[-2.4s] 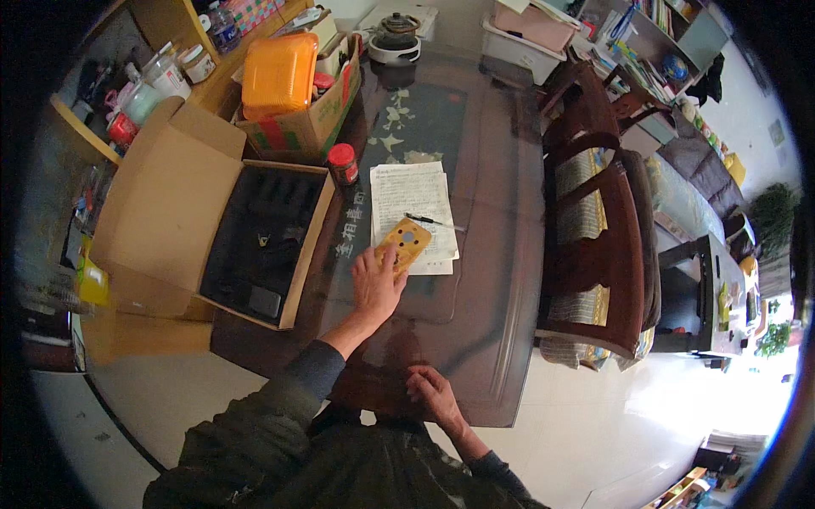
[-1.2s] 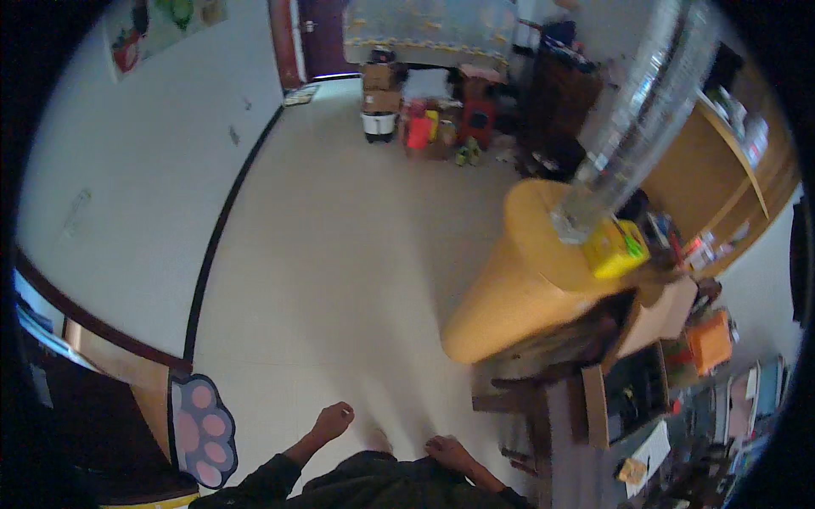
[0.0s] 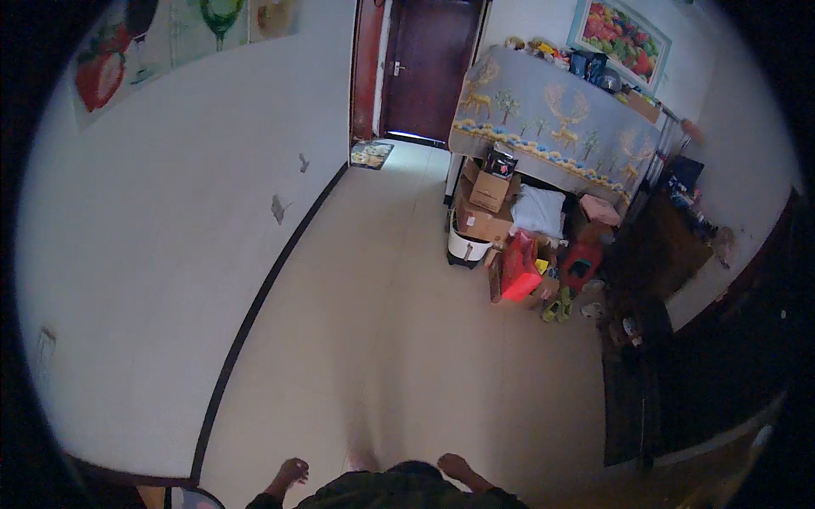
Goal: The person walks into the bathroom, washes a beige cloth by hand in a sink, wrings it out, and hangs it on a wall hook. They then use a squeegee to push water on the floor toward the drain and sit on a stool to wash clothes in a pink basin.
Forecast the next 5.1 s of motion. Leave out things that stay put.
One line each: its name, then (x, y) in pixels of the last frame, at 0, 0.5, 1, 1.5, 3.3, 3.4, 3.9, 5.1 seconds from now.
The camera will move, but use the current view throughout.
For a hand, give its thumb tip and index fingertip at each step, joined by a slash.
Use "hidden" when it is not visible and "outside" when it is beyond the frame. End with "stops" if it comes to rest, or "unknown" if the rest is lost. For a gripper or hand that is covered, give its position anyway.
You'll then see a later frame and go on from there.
left hand: (307, 465)/(307, 465) (335, 383)/(334, 387) (336, 303)/(335, 307) (337, 235)/(336, 238) (375, 131)/(373, 135) (381, 128)/(379, 132) (363, 134)/(362, 138) (380, 126)/(378, 130)
right hand: (437, 465)/(440, 465) (466, 389)/(471, 394) (436, 304)/(440, 304) (432, 272)/(436, 281) (427, 161)/(429, 163) (430, 157)/(432, 159) (420, 157)/(422, 157) (428, 152)/(431, 154)

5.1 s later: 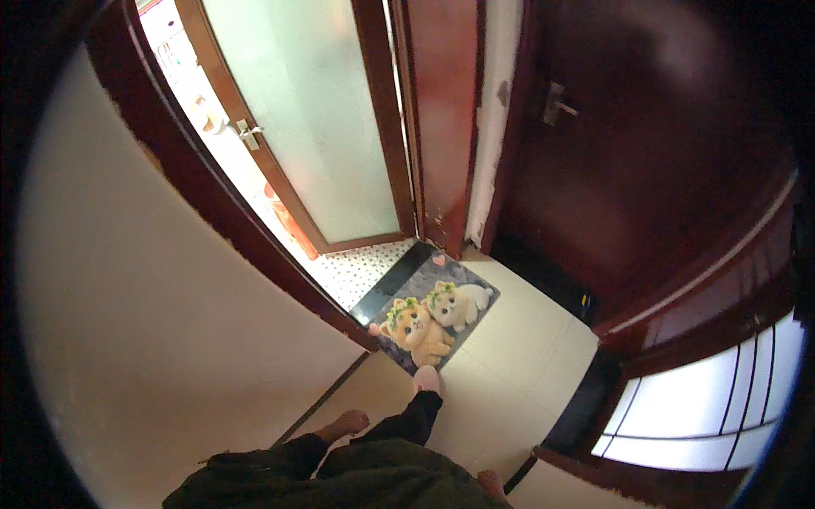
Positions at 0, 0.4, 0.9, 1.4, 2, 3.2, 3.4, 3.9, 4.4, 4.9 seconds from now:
left hand: (369, 422)/(364, 427) (378, 363)/(375, 367) (366, 313)/(363, 319) (334, 259)/(334, 266) (282, 227)/(283, 232) (212, 289)/(213, 294) (203, 278)/(205, 282) (207, 261)/(208, 267) (195, 234)/(195, 239) (207, 180)/(208, 182)
right hand: (473, 475)/(477, 479) (499, 395)/(495, 399) (465, 253)/(468, 257) (344, 179)/(341, 178) (353, 193)/(349, 192) (245, 192)/(248, 195) (245, 155)/(250, 155) (275, 95)/(279, 96) (280, 91)/(281, 91) (257, 112)/(262, 115)

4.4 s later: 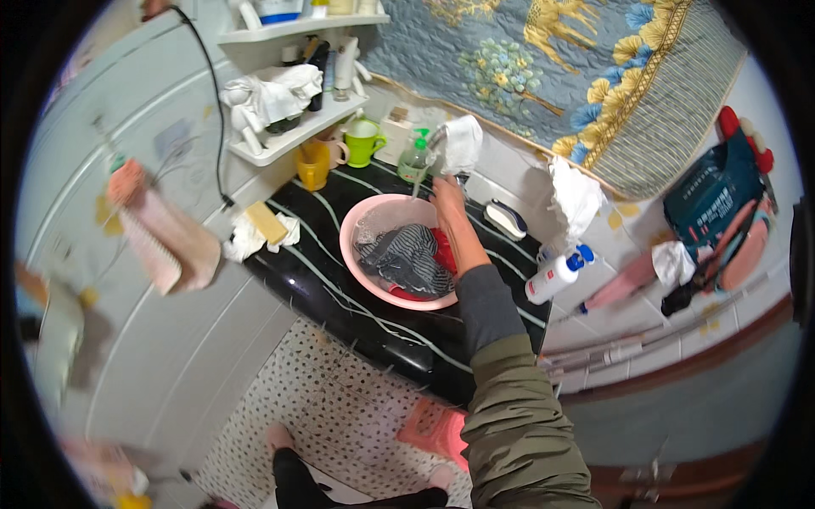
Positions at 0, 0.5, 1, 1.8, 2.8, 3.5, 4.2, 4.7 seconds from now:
light pink basin with clothes: (402, 252) (402, 252) (402, 252) (402, 252) (421, 254) (422, 254) (448, 276) (493, 333)
chrome faucet handle: (450, 182) (471, 193) stops
left hand: (266, 499)/(269, 504) (234, 395)/(238, 398) (241, 400)/(244, 403) (323, 353)/(327, 354) (364, 243)/(369, 236) (365, 240)/(372, 231) (386, 257)/(395, 245) (436, 309)/(444, 296)
right hand: (436, 179)/(433, 177) (544, 349)/(538, 348) (395, 488)/(390, 486) (378, 470)/(374, 466) (466, 302)/(471, 312) (471, 293)/(475, 299) (506, 325)/(508, 329) (544, 390)/(543, 390)

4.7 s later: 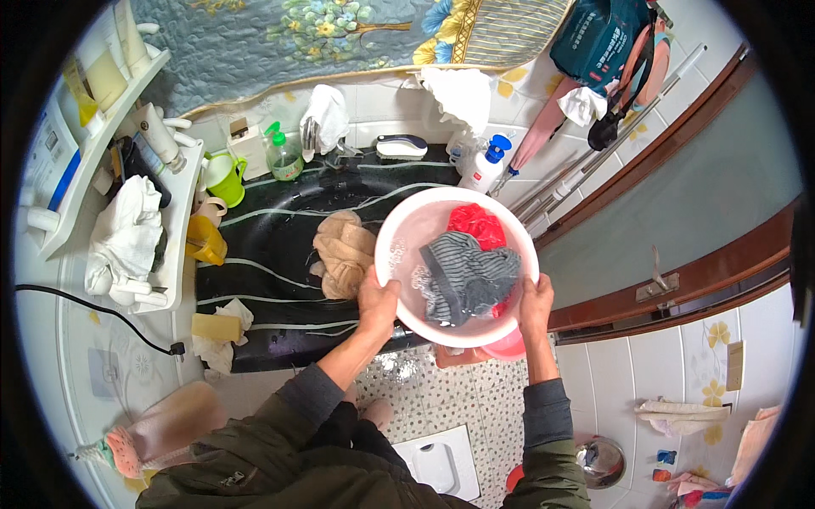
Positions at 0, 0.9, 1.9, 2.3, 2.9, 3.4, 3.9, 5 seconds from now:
light pink basin with clothes: (456, 266) (479, 265) stops
beige cloth: (344, 253) (350, 253) (325, 246) (330, 255) (307, 264) (301, 265) (304, 263) (309, 243)
left hand: (397, 282)/(393, 266) (338, 268)/(319, 256) (303, 216)/(342, 226) (318, 235)/(325, 234) (286, 242)/(288, 243) (275, 248)/(278, 249) (290, 244)/(300, 242) (305, 223)/(320, 234)
right hand: (528, 277)/(526, 276) (550, 322)/(541, 317) (292, 247)/(296, 252) (351, 227)/(355, 238) (345, 268)/(347, 271) (337, 286)/(343, 266) (333, 258)/(340, 257) (285, 260)/(294, 261)

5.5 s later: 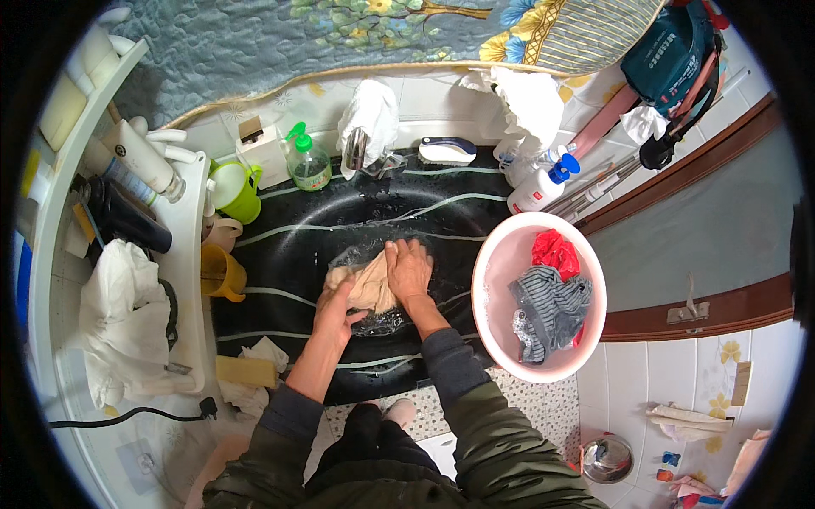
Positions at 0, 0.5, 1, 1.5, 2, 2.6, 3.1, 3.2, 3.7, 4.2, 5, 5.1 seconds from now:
beige cloth: (367, 284) (346, 269) (360, 277) (357, 272) (344, 267) (366, 272) (359, 279) (372, 281) (360, 278) (342, 262) (342, 293) (346, 277)
left hand: (354, 274)/(349, 270) (321, 244)/(358, 253) (354, 261)/(364, 256) (311, 253)/(292, 250) (288, 208)/(282, 214) (316, 241)/(350, 253) (351, 256)/(362, 252) (357, 266)/(363, 261) (333, 249)/(362, 259) (352, 250)/(364, 254) (319, 250)/(352, 261) (329, 242)/(360, 263)
right hand: (390, 246)/(399, 248) (337, 276)/(339, 270) (373, 245)/(375, 251) (407, 255)/(403, 246) (398, 259)/(406, 260) (326, 279)/(333, 279) (375, 244)/(376, 250) (394, 245)/(397, 250) (361, 263)/(355, 264) (353, 256)/(355, 262) (334, 287)/(327, 284) (327, 294)/(322, 286)

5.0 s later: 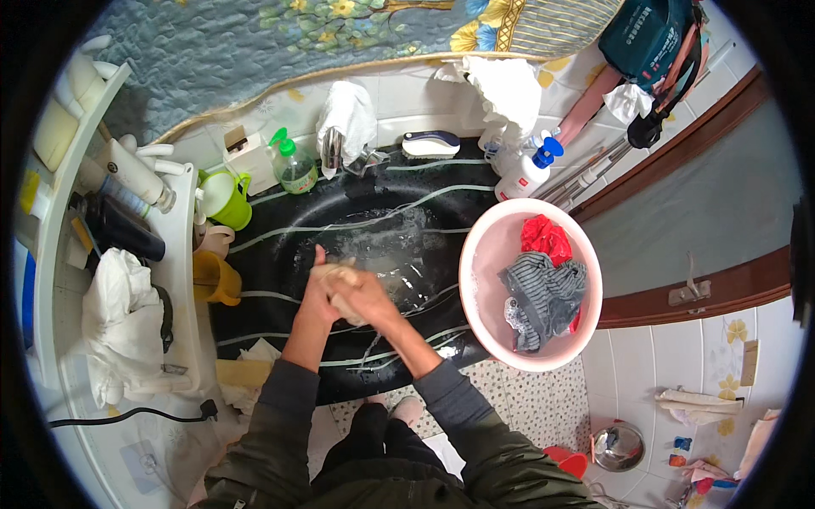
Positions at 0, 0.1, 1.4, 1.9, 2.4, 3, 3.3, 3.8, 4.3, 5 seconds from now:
beige cloth: (343, 290) (345, 274) (352, 267) (372, 279) (362, 268) (391, 236) (417, 273) (398, 250) (406, 126) (363, 272)
left hand: (319, 249)/(352, 259) (328, 241)/(358, 260) (335, 242)/(362, 252) (353, 254)/(364, 255) (373, 248)/(372, 234) (365, 235)/(348, 218) (396, 253)/(384, 196) (337, 216)/(312, 198) unknown
right hand: (333, 285)/(327, 283) (326, 291)/(321, 284) (328, 288)/(332, 283) (396, 253)/(400, 257) (385, 248)/(387, 232) (439, 97)/(447, 87) (419, 178)/(421, 162) (477, 134)/(484, 126) outside (386, 258)/(395, 253)

